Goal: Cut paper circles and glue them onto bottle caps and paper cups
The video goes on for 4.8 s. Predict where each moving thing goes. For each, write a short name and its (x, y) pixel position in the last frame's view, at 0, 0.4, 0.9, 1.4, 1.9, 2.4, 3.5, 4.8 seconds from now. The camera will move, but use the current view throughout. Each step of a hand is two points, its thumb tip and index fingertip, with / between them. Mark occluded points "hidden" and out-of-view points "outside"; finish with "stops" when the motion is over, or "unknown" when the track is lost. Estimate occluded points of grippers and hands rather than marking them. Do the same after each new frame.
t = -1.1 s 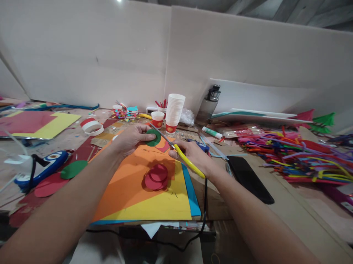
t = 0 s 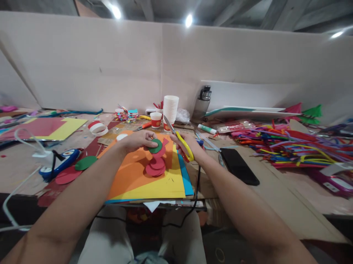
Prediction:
yellow-handled scissors: (179, 138) (179, 141) (176, 148) (171, 152) stops
small green paper circle: (156, 146) (156, 153) (147, 129) (146, 127) (147, 126) (143, 124) (147, 128) (139, 122)
red paper offcut: (164, 144) (164, 144) (164, 144) (164, 144) (164, 144) (155, 190) hidden hidden
left hand: (159, 146)/(156, 143) (158, 152)/(157, 153) (150, 126)/(146, 129) (149, 122)/(145, 126) (149, 121)/(145, 127) (146, 119)/(141, 124) (149, 124)/(147, 127) (139, 118)/(136, 122)
right hand: (167, 137)/(174, 142) (168, 140)/(172, 144) (179, 149)/(180, 144) (176, 150)/(180, 146) (166, 141)/(163, 143) (163, 192)/(160, 188) (163, 142)/(161, 137) (165, 142)/(158, 141)

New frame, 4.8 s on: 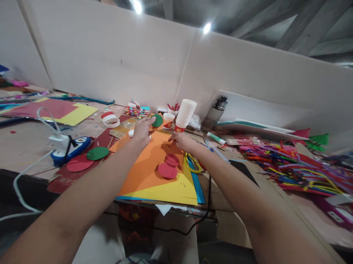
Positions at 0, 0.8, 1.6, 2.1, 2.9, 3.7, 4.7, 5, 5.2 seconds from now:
small green paper circle: (157, 120) (158, 121) (152, 119) (155, 119) (175, 131) (165, 124) (179, 137) stops
left hand: (157, 117)/(153, 120) (157, 118)/(154, 120) (151, 115)/(148, 117) (155, 116)/(150, 119) (178, 128)/(173, 129) (165, 121)/(161, 123) (182, 138)/(178, 125) (183, 137)/(180, 136) (184, 137)/(179, 137)
right hand: (176, 144)/(168, 142) (163, 146)/(163, 146) (161, 145)/(156, 143) (162, 143)/(158, 144) (178, 137)/(180, 134) (197, 137)/(193, 132) (182, 136)/(183, 136) stops

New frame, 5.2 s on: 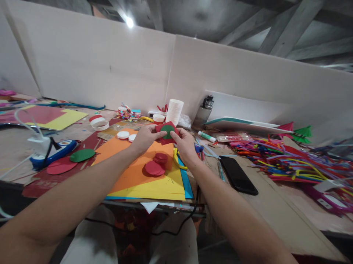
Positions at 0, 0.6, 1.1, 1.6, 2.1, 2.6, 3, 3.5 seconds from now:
yellow-handled scissors: (176, 155) (176, 155) (176, 155) (176, 155) (176, 155) (176, 155) (176, 145) (178, 133)
small green paper circle: (168, 132) (168, 132) (168, 132) (166, 133) (167, 133) (157, 126) (155, 123) (154, 122)
left hand: (169, 133)/(165, 133) (169, 131)/(167, 133) (169, 131)/(168, 131) (169, 133)/(168, 131) (169, 132)/(168, 130) (159, 124)/(157, 122) (157, 121)/(155, 119) (155, 119)/(153, 118)
right hand: (170, 132)/(170, 131) (170, 132)/(170, 132) (169, 132)/(170, 131) (169, 133)/(169, 133) (168, 133)/(169, 133) (178, 150)/(181, 150) (181, 146)/(180, 139) (173, 143)/(173, 129)

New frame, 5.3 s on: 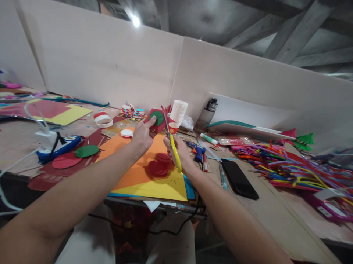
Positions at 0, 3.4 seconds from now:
left hand: (156, 116)/(154, 116) (163, 122)/(163, 120)

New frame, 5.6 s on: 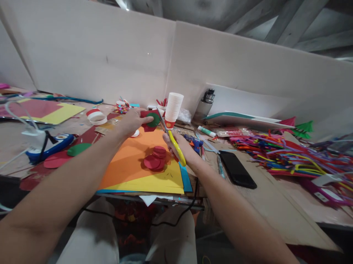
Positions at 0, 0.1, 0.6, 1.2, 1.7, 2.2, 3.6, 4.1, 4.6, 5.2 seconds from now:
yellow-handled scissors: hidden (171, 137) (174, 135) (174, 135) (173, 135) (173, 136) (170, 141) (190, 125) (186, 129) (198, 126)
small green paper circle: (153, 120) (154, 120) (152, 118) (157, 124) (156, 124) (155, 125) (147, 126) (160, 133) (167, 136) (178, 127)
angular red paper piece: (147, 122) (148, 122) (147, 121) (152, 128) (150, 129) (150, 130) (142, 130) (158, 139) (165, 141) (176, 120)
left hand: (155, 119)/(154, 116) (156, 120)/(154, 117) (155, 116)/(154, 114) (162, 121)/(159, 123) (159, 122)/(158, 123) (159, 123)/(157, 124) (152, 126)/(150, 127) (163, 133)/(162, 132) (171, 135)/(168, 135) (181, 124)/(178, 122)

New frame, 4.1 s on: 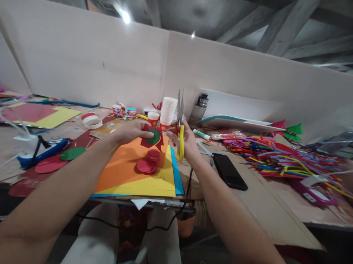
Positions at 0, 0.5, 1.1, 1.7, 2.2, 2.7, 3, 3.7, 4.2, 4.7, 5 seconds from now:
yellow-handled scissors: (181, 129) (177, 133) (190, 130) (168, 139) (171, 136) stops
small green paper circle: (153, 137) (160, 140) (170, 131) (142, 112) (155, 118) (157, 121) (156, 121) (155, 122) (154, 121) (153, 121) (155, 124)
angular red paper piece: (151, 142) (158, 145) (168, 125) (144, 118) (150, 113) (152, 115) (152, 114) (152, 115) (152, 115) (152, 113) (151, 117)
left hand: (156, 137)/(156, 136) (164, 139)/(161, 138) (173, 128)/(171, 126) (142, 110)/(140, 111) (155, 116)/(151, 117) (159, 118)/(155, 119) (159, 118)/(154, 117) (158, 119)/(153, 118) (155, 119)/(151, 118) (155, 119)/(153, 117) (158, 122)/(156, 118)
right hand: (166, 133)/(172, 127) (163, 137)/(169, 131) (175, 129)/(182, 125) (158, 138)/(163, 144) (160, 133)/(165, 140) unknown

